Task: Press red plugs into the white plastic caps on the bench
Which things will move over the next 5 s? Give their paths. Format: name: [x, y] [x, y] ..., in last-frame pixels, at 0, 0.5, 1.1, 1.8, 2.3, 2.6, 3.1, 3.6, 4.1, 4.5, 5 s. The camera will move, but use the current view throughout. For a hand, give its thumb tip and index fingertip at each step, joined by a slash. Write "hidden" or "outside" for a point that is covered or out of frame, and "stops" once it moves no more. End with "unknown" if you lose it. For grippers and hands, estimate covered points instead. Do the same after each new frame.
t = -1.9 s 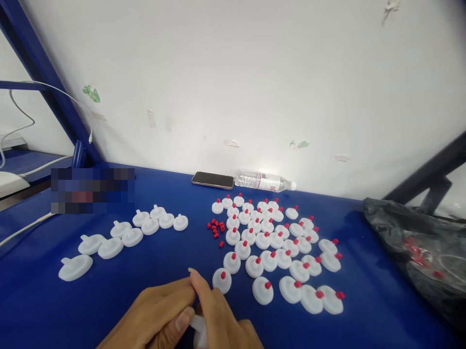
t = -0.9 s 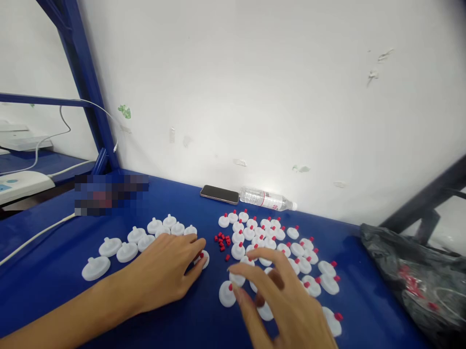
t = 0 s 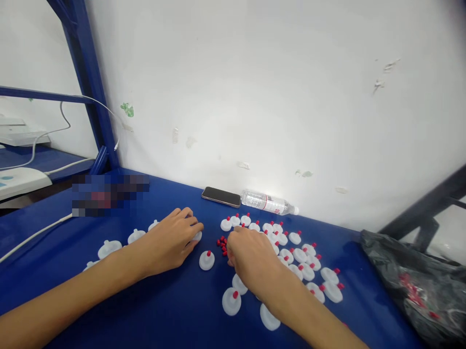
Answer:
white plastic cap: [197, 236] [206, 228] [204, 230] [206, 231] [207, 236] [207, 227] [202, 237] [198, 242] stops
small red plug: hidden hidden [214, 228] [213, 225] [212, 222] [212, 220] [204, 232] [197, 235] stops
left hand: [196, 235]/[199, 238] [206, 233]/[215, 219] [208, 234]/[212, 227] [214, 239]/[212, 224] [214, 242]/[212, 229] [213, 232]/[213, 220] [203, 234]/[210, 219] [188, 225]/[193, 221] [181, 231]/[196, 228] [183, 232]/[198, 224] [205, 229]/[213, 209]
right hand: [242, 261]/[232, 264] [226, 224]/[217, 229] [217, 226]/[208, 230] [209, 225]/[197, 215] [202, 225]/[197, 218] [215, 217]/[213, 220] [239, 244]/[235, 248] [237, 236]/[233, 243] [225, 229]/[218, 232] [223, 227]/[215, 226] [220, 226]/[211, 225]

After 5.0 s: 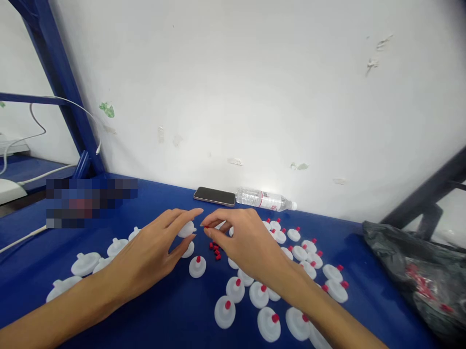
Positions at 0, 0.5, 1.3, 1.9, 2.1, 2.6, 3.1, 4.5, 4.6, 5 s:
white plastic cap: [186, 229] [189, 234] [189, 254] [185, 232] stops
white plastic cap: hidden hidden hidden hidden hidden [161, 225] [182, 221] [187, 250] [187, 249] [189, 240]
small red plug: [205, 229] hidden hidden [189, 222] [187, 226] stops
left hand: [193, 233]/[201, 211] [195, 242]/[204, 219] [199, 252]/[206, 240] [191, 227]/[193, 217] [179, 217]/[182, 211] [170, 221]/[172, 210] [189, 228]/[194, 203] [199, 252]/[200, 238] [199, 253]/[200, 238] [196, 244]/[198, 226]
right hand: [208, 229]/[199, 229] [200, 238]/[198, 223] [184, 268]/[181, 247] [232, 241]/[225, 250] [237, 246]/[231, 256] [235, 236]/[217, 236] [209, 222]/[197, 217] [173, 258]/[182, 249] [173, 256]/[182, 250] [184, 239]/[187, 228]

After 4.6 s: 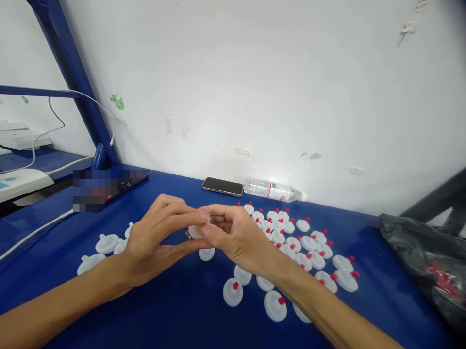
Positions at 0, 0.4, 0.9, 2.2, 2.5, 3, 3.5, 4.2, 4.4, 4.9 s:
white plastic cap: [196, 231] [197, 224] [197, 222] [213, 231] stops
white plastic cap: hidden hidden hidden hidden hidden [179, 214] [195, 215] [196, 219] [196, 225] [199, 230]
left hand: [208, 237]/[208, 223] [205, 230]/[207, 212] [208, 230]/[209, 202] [184, 214]/[184, 222] [178, 217]/[180, 218] [184, 220]/[196, 203] [197, 222]/[208, 195] [198, 227]/[201, 206] [199, 234]/[202, 216] [203, 233]/[204, 227]
right hand: [183, 237]/[191, 234] [193, 224]/[196, 215] [208, 219]/[213, 230] [235, 242]/[230, 252] [238, 233]/[234, 243] [229, 214]/[221, 215] [212, 215]/[207, 217] [202, 222]/[203, 216] [194, 231]/[189, 204] [187, 251]/[187, 224]

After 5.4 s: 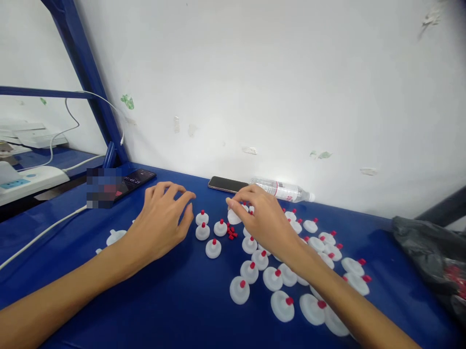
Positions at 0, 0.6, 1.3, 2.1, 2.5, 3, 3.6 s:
white plastic cap: hidden hidden [190, 210] [205, 216] [207, 221] [213, 231] [207, 215]
small red plug: hidden hidden hidden [217, 211] [214, 222] [212, 237] [210, 214]
left hand: [187, 205]/[191, 199] [175, 214]/[187, 205] [190, 213]/[195, 198] [209, 222]/[213, 197] [209, 225]/[218, 210] [211, 234]/[216, 227] [203, 216]/[207, 202]
right hand: [229, 199]/[229, 211] [244, 212]/[239, 220] [245, 229]/[240, 238] [210, 216]/[212, 214] [205, 232]/[211, 218] [198, 254]/[197, 239] [206, 220]/[214, 207]

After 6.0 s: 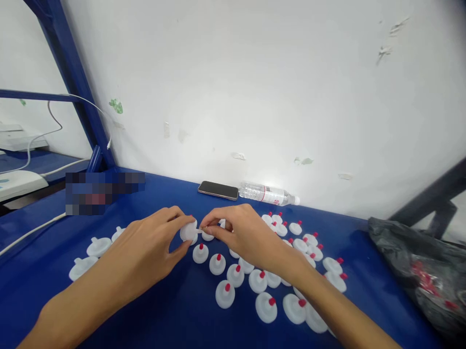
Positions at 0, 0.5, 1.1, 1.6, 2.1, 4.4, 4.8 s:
white plastic cap: [189, 233] [187, 229] [199, 232] [199, 231] [191, 233] [223, 257] [223, 257]
small red plug: hidden [197, 226] hidden hidden [197, 226] [225, 251] [225, 251]
left hand: [188, 235]/[194, 223] [189, 232]/[192, 221] [203, 240]/[203, 223] [202, 238]/[202, 224] [194, 239]/[189, 231] [175, 243]/[180, 237] [178, 244]/[183, 233]
right hand: [206, 227]/[199, 233] [202, 225]/[197, 232] [196, 227]/[191, 209] [188, 241]/[185, 212] [197, 228]/[197, 230] [217, 238]/[217, 247] [221, 237]/[218, 246]

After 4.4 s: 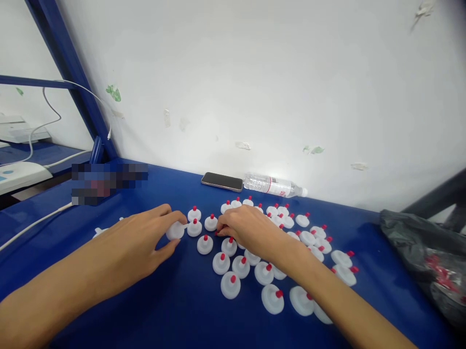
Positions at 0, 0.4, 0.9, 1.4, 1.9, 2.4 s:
white plastic cap: [175, 230] [181, 229] [185, 231] [190, 229] [192, 225] [194, 228]
left hand: [179, 234]/[184, 228] [182, 235]/[187, 224] [186, 236]/[189, 227] [192, 239]/[196, 223] [197, 230]/[200, 220] [198, 233]/[196, 226]
right hand: [222, 229]/[222, 238] [226, 228]/[223, 237] [220, 247]/[219, 250] [208, 230]/[208, 232] [203, 231]/[206, 222] [200, 231]/[203, 217]

